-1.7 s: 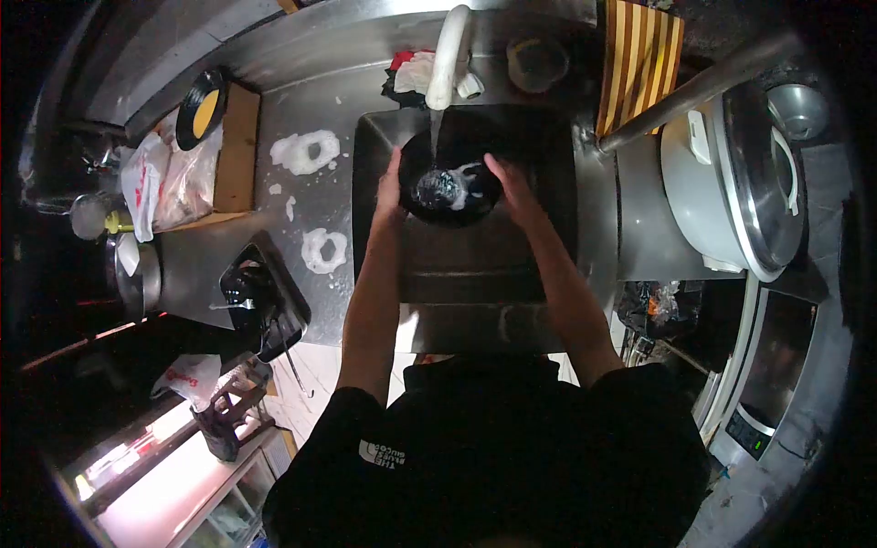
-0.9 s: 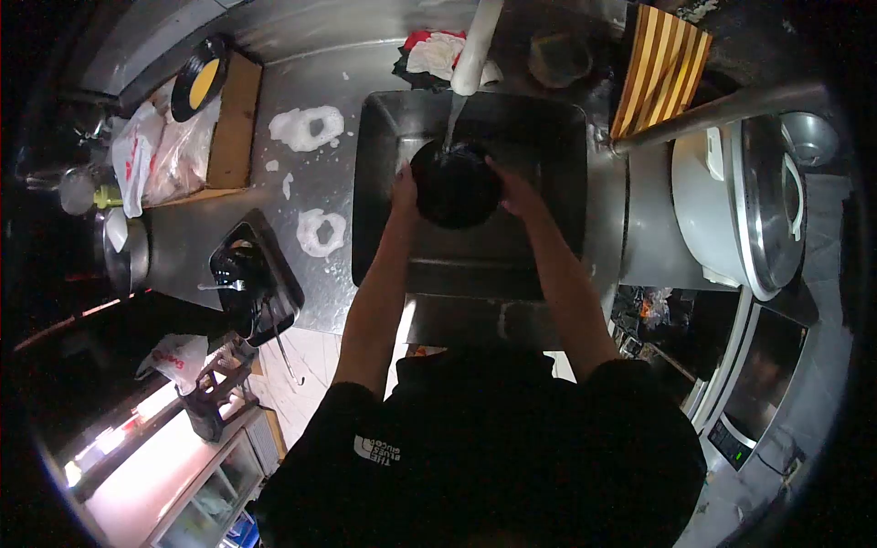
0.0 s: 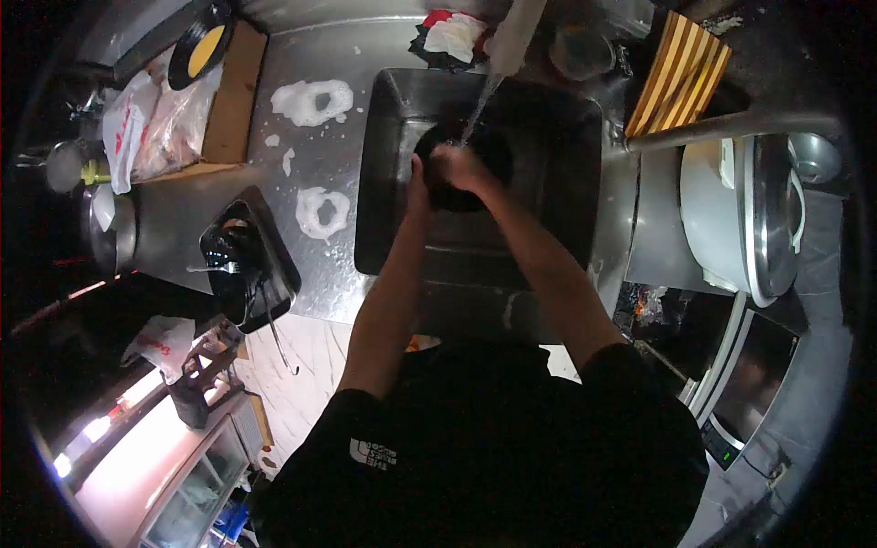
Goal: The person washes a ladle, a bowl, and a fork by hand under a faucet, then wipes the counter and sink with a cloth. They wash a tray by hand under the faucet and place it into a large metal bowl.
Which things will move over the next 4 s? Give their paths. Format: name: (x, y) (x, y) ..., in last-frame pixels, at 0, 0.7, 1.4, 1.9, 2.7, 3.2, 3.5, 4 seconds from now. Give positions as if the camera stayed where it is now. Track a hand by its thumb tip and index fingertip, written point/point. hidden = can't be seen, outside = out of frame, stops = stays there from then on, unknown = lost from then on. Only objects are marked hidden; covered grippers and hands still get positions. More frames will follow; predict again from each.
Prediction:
black bowl: (466, 164) (452, 156) (469, 167) (470, 164) (464, 154) (446, 159) (454, 174) (471, 157)
left hand: (416, 152)/(436, 153) (424, 141)/(421, 141) (428, 154)/(455, 153) (425, 144)/(442, 153) (440, 156)/(455, 152) (413, 147)/(415, 144) (412, 177)/(428, 179) (464, 128)/(461, 138)
right hand: (443, 168)/(439, 150) (447, 159)/(445, 149) (512, 146)/(523, 131) (447, 150)/(447, 147) (495, 155)/(501, 131) (483, 173)/(466, 162) (489, 168)/(477, 161) (489, 150)/(508, 125)

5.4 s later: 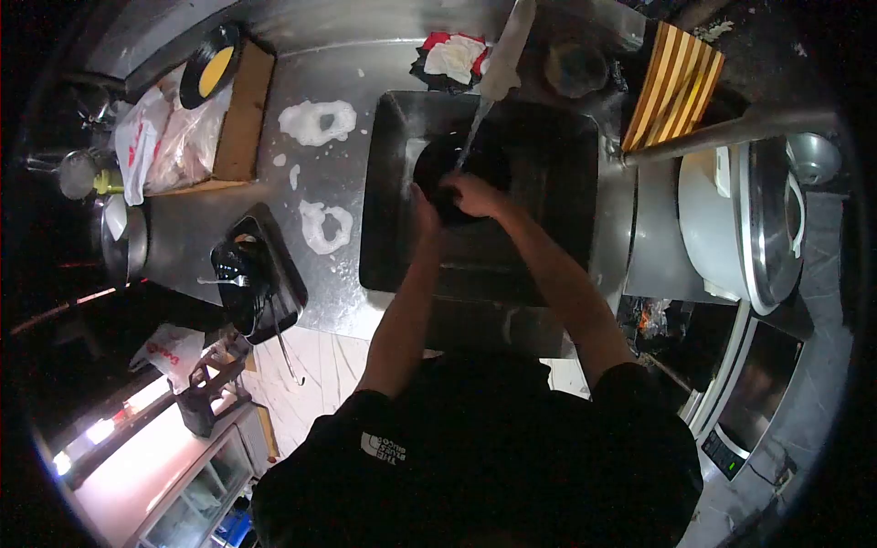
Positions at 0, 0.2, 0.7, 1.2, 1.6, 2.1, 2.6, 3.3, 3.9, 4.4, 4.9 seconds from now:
black bowl: (462, 175) (468, 180) (454, 176) (459, 190) (477, 214) (492, 189) (215, 279) (233, 271) (230, 277) stops
left hand: (414, 173)/(426, 169) (422, 180)/(444, 178) (426, 177)/(439, 178) (452, 194)/(435, 169) (463, 258)/(496, 223) (456, 265)/(450, 229) (198, 321)/(196, 309) (217, 303)/(210, 296) (221, 304)/(201, 314) (394, 290)/(389, 286) (514, 228)/(502, 230)
right hand: (452, 188)/(443, 182) (464, 186)/(458, 179) (452, 173)/(450, 166) (504, 70)/(513, 68) (537, 115)/(513, 112) (519, 192)/(486, 182) (453, 229)/(448, 231) (255, 365)/(285, 374) (276, 452)/(330, 443) (422, 236)/(401, 231) (488, 243)/(476, 231)

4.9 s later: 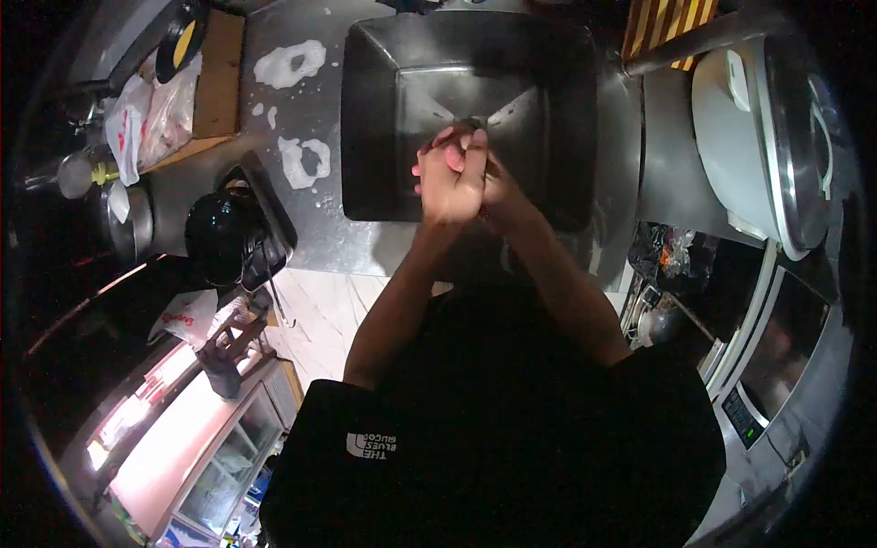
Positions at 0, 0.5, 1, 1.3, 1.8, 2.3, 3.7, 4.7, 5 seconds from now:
red, white and black cloth: (411, 4) (411, 4) (411, 4) (411, 4) (411, 4) outside (266, 63) (253, 80) (307, 88)
left hand: (483, 130)/(474, 136) (497, 127)/(494, 136) (473, 122)/(473, 138) (422, 120)/(427, 131) (394, 109)/(398, 114) outside (273, 60)/(268, 56) (256, 84)/(245, 68) (313, 97)/(297, 88)
right hand: (451, 147)/(439, 137) (475, 138)/(459, 129) (462, 129)/(446, 127) (465, 2)/(457, 14) (426, 47)/(418, 48) outside (562, 208)/(528, 180) (553, 233)/(520, 200) (536, 220)/(496, 201)

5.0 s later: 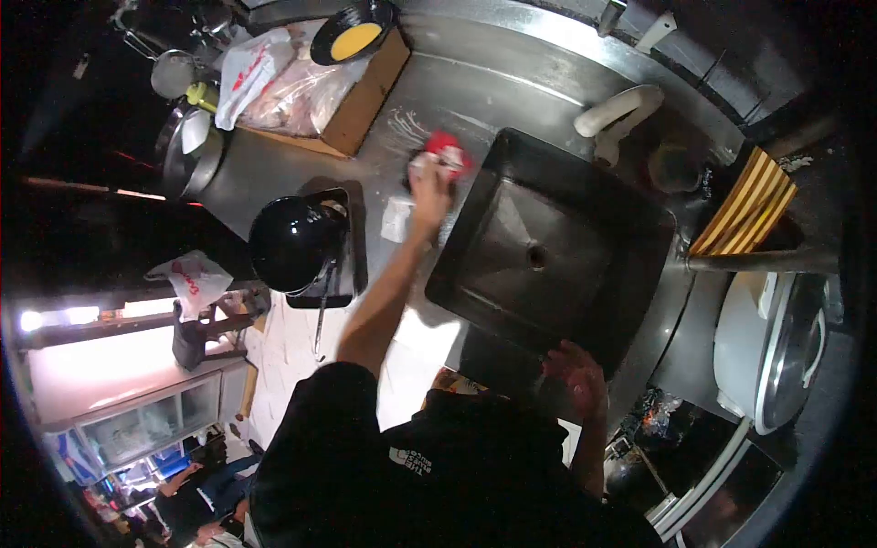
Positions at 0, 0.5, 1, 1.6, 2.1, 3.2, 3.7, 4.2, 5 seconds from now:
red, white and black cloth: (440, 159) (487, 164) (476, 212) (404, 245) (572, 256) (576, 255) (521, 252) (454, 152) (424, 106)
left hand: (445, 173)/(434, 155) (471, 172)/(472, 172) (484, 224)/(474, 216) (405, 260)/(407, 262) (557, 243)/(566, 242) (449, 304)/(461, 287) (505, 244)/(496, 227) (437, 149)/(439, 161) (438, 111)/(426, 81)
right hand: (595, 368)/(565, 341) (618, 368)/(598, 337) (594, 372)/(571, 340) (649, 371)/(622, 340) (617, 263)/(612, 252) (562, 243)/(565, 240) (548, 227)/(533, 224) (551, 253)/(531, 237) (588, 332)/(573, 313)

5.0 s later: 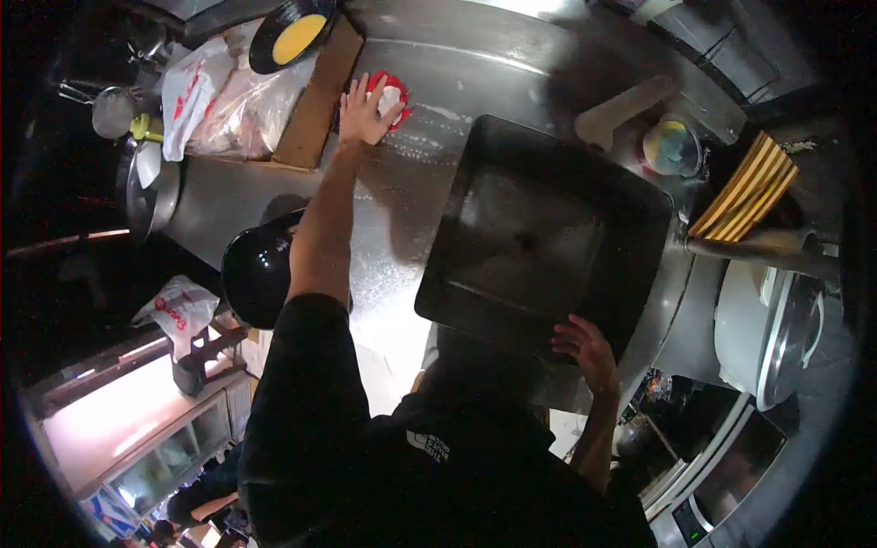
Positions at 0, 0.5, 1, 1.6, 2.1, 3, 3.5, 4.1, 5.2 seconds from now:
red, white and black cloth: (385, 100) (497, 199) (387, 65) (537, 155) (528, 97) (505, 259) (368, 111) (340, 209) (371, 196)
black rectangular tray: (314, 281) (314, 281) (314, 281) (314, 281) (314, 281) (314, 281) (314, 281) (285, 266) (284, 264)
left hand: (403, 104)/(384, 72) (504, 203)/(499, 192) (385, 49)/(392, 57) (539, 168)/(546, 158) (560, 109)/(568, 93) (409, 308)/(410, 290) (325, 328)/(342, 323) (282, 316)/(300, 312) (287, 309)/(303, 307)
right hand: (590, 341)/(572, 316) (631, 372)/(605, 340) (628, 369)/(612, 338) (591, 367)/(582, 345) (628, 411)/(615, 376) (508, 245)/(504, 224) (350, 122)/(359, 106) (332, 231)/(331, 210) (370, 208)/(351, 194)

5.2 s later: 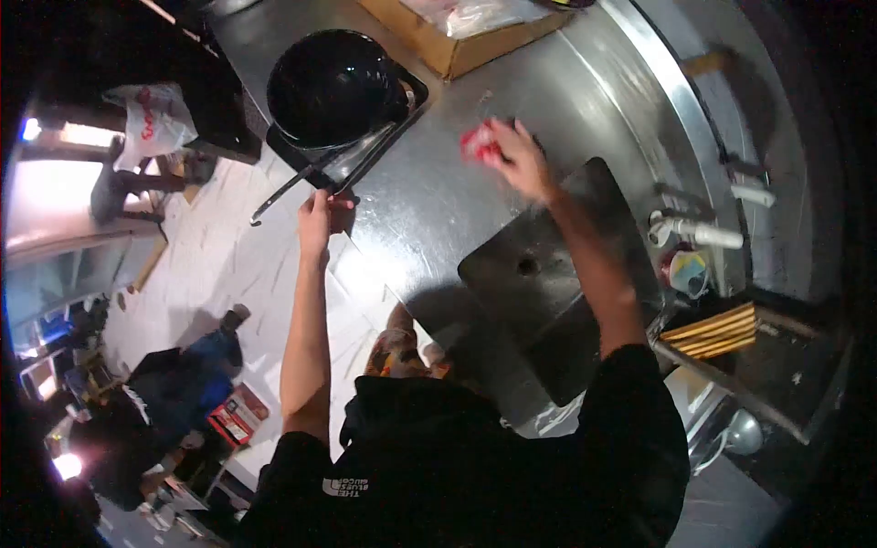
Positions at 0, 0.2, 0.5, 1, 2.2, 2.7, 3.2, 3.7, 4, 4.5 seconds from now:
red, white and black cloth: (484, 144) (538, 258) (539, 156) (400, 239) (482, 175) (579, 123) (570, 251) (639, 179) stops
left hand: (324, 185)/(341, 194) (324, 182)/(340, 191) (323, 187)/(337, 198) (317, 179)/(335, 191) (321, 182)/(344, 194) (326, 180)/(347, 192) (347, 215)/(360, 239) (654, 199)/(663, 207) (699, 271)/(697, 263) (633, 248)/(640, 264)
right hand: (491, 155)/(487, 131) (540, 255)/(539, 244) (531, 153)/(528, 140) (411, 271)/(389, 260) (484, 190)/(478, 181) (593, 114)/(589, 119) (580, 249)/(582, 239) (663, 229)/(655, 227) (661, 245)/(667, 241) (633, 268)/(625, 258)

